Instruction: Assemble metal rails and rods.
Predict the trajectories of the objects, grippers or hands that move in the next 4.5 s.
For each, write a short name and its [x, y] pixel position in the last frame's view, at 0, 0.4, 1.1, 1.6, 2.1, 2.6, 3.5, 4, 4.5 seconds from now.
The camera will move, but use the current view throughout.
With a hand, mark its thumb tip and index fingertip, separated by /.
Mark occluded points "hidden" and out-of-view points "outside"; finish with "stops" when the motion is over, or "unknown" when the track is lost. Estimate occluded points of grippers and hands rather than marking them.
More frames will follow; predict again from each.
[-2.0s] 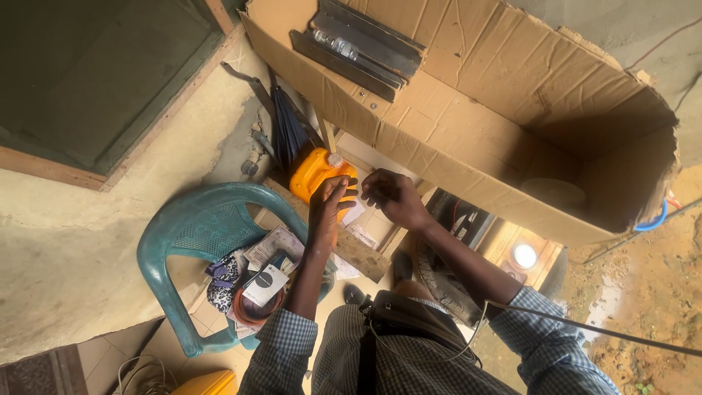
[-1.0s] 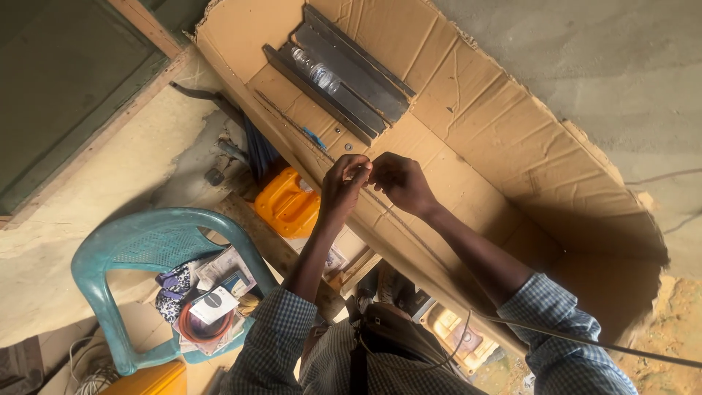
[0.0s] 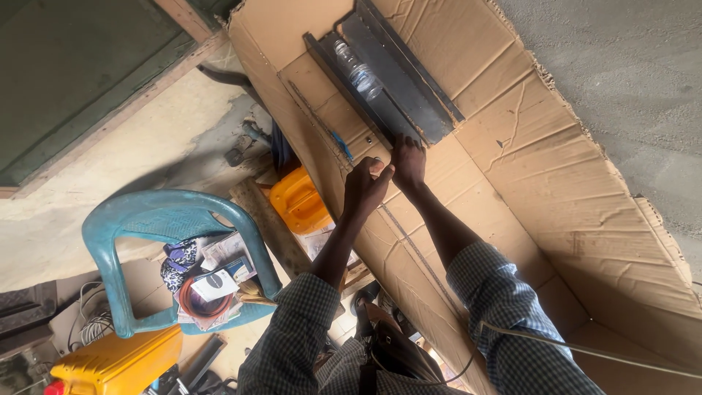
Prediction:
black metal rail: [361, 93] [359, 109] [370, 178] [386, 211] [394, 205] [352, 260] outside outside outside
left hand: [391, 167]/[380, 165] [392, 168]/[379, 163] [383, 169]/[387, 174] [400, 200]/[404, 206] [394, 250]/[390, 235] [356, 302]/[351, 263] outside outside outside
right hand: [396, 149]/[397, 143] [377, 168]/[388, 160] [384, 221]/[393, 194] [388, 281]/[385, 254] [411, 245]/[407, 236] [384, 297]/[382, 273] outside outside outside

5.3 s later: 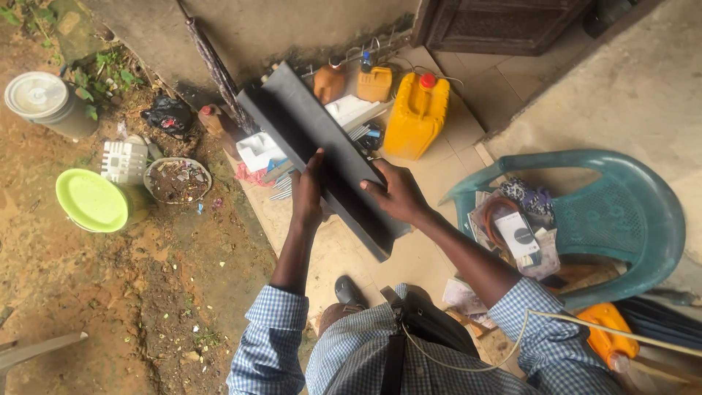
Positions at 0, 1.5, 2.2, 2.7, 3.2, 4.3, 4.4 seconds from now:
black metal rail: [325, 160] [279, 131] [287, 124] [307, 132] stops
left hand: [317, 153]/[322, 152] [264, 120]/[272, 121] [273, 119]/[287, 132] [271, 138]/[286, 150] [282, 126]/[291, 133] [287, 125]/[297, 131] [288, 126]/[297, 133]
right hand: [362, 183]/[370, 164] [293, 143]/[281, 128] [295, 136]/[294, 130] [309, 135]/[307, 127] [311, 135]/[309, 128] [309, 136]/[308, 134] [307, 136]/[305, 132]

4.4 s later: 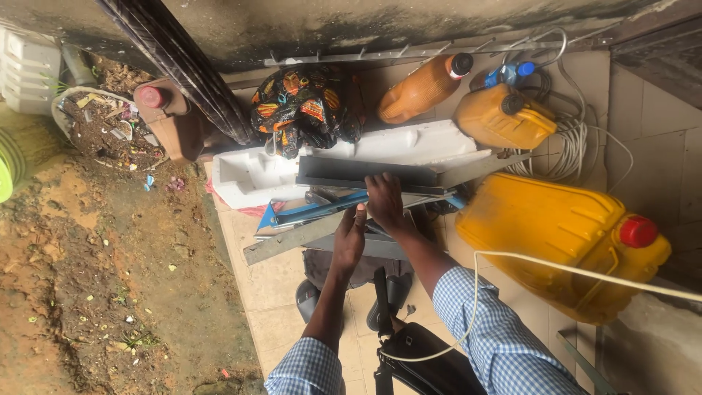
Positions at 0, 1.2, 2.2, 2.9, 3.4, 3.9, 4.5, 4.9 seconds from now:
left hand: [361, 206]/[366, 203] [358, 264]/[370, 254] [399, 371]/[416, 351] outside/[645, 393] outside outside outside outside
right hand: [371, 193]/[369, 186] [388, 279]/[378, 259] outside outside outside outside outside outside

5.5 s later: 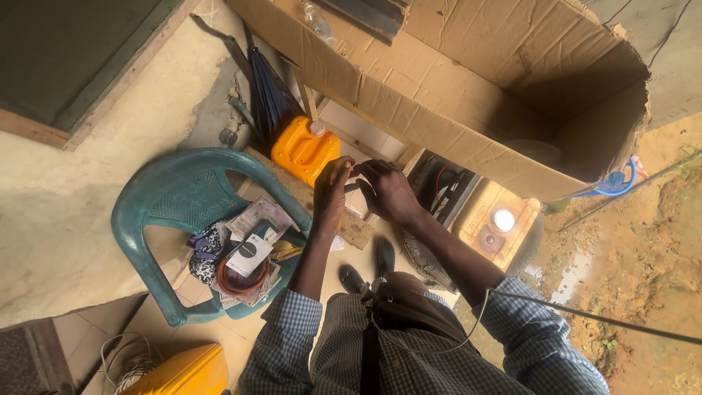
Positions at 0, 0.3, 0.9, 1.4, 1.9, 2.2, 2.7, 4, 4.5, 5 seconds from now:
long ribbed metal rod: hidden hidden hidden [345, 74] [345, 74] [345, 76] [349, 74] [368, 23] [386, 21] [388, 29]
left hand: [347, 164]/[352, 158] [352, 120]/[356, 116] [345, 28]/[348, 26] [330, 12]/[328, 12] [350, 28]/[341, 28] [366, 40]/[357, 41] [369, 48]/[359, 50] [353, 34]/[359, 18] [350, 32]/[357, 9] [345, 43]/[353, 23]
right hand: [360, 185]/[356, 173] [363, 138]/[359, 125] [362, 48]/[355, 34] [353, 40]/[349, 28] [355, 78]/[355, 77] [352, 85]/[362, 84] [363, 96]/[365, 96] [376, 26]/[372, 25] [396, 23]/[396, 8] [405, 30]/[414, 29]

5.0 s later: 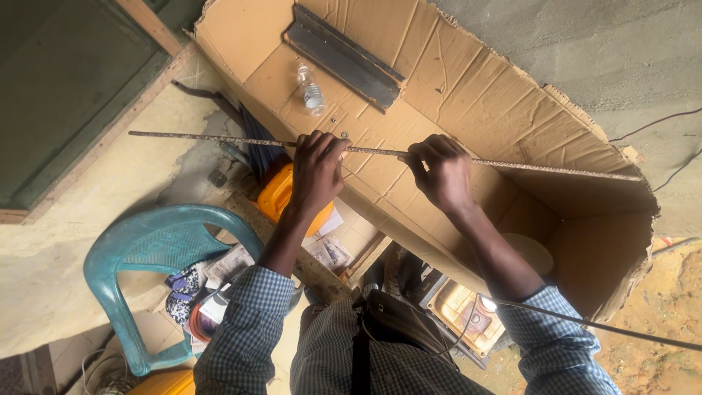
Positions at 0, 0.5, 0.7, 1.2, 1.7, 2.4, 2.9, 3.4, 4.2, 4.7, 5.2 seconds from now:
long ribbed metal rod: [384, 153] [351, 173] [328, 192] [243, 272] [166, 376] outside outside outside outside outside outside
left hand: [339, 159]/[348, 144] [310, 185]/[309, 176] [286, 210]/[280, 203] [207, 302]/[201, 299] outside outside outside outside outside outside outside
right hand: [401, 156]/[411, 155] [365, 173]/[378, 166] [342, 194]/[350, 183] [271, 259]/[272, 249] [192, 353]/[192, 333] outside outside outside outside outside outside

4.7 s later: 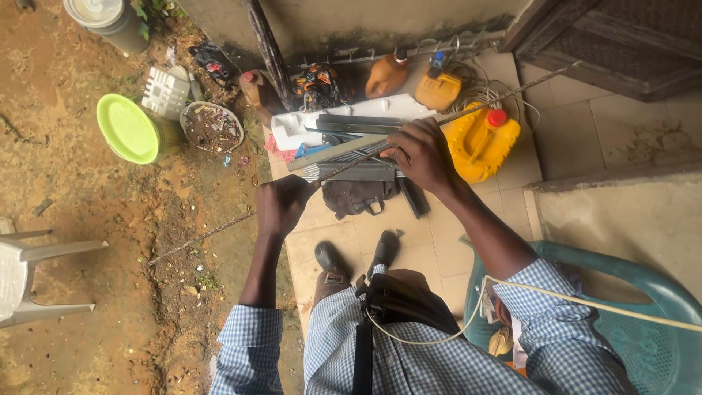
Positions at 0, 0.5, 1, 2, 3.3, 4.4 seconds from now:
long ribbed metal rod: [367, 157] [340, 139] [310, 147] [319, 132] [349, 113] [347, 117]
left hand: [315, 185]/[305, 191] [307, 152]/[298, 161] [298, 144]/[288, 153] [294, 143]/[296, 135] [309, 137]/[314, 129] [315, 127]/[316, 120]
right hand: [390, 152]/[392, 140] [379, 123]/[375, 116] [346, 146]/[326, 129] [332, 132]/[331, 132] [345, 128]/[343, 118] [328, 136]/[323, 116]

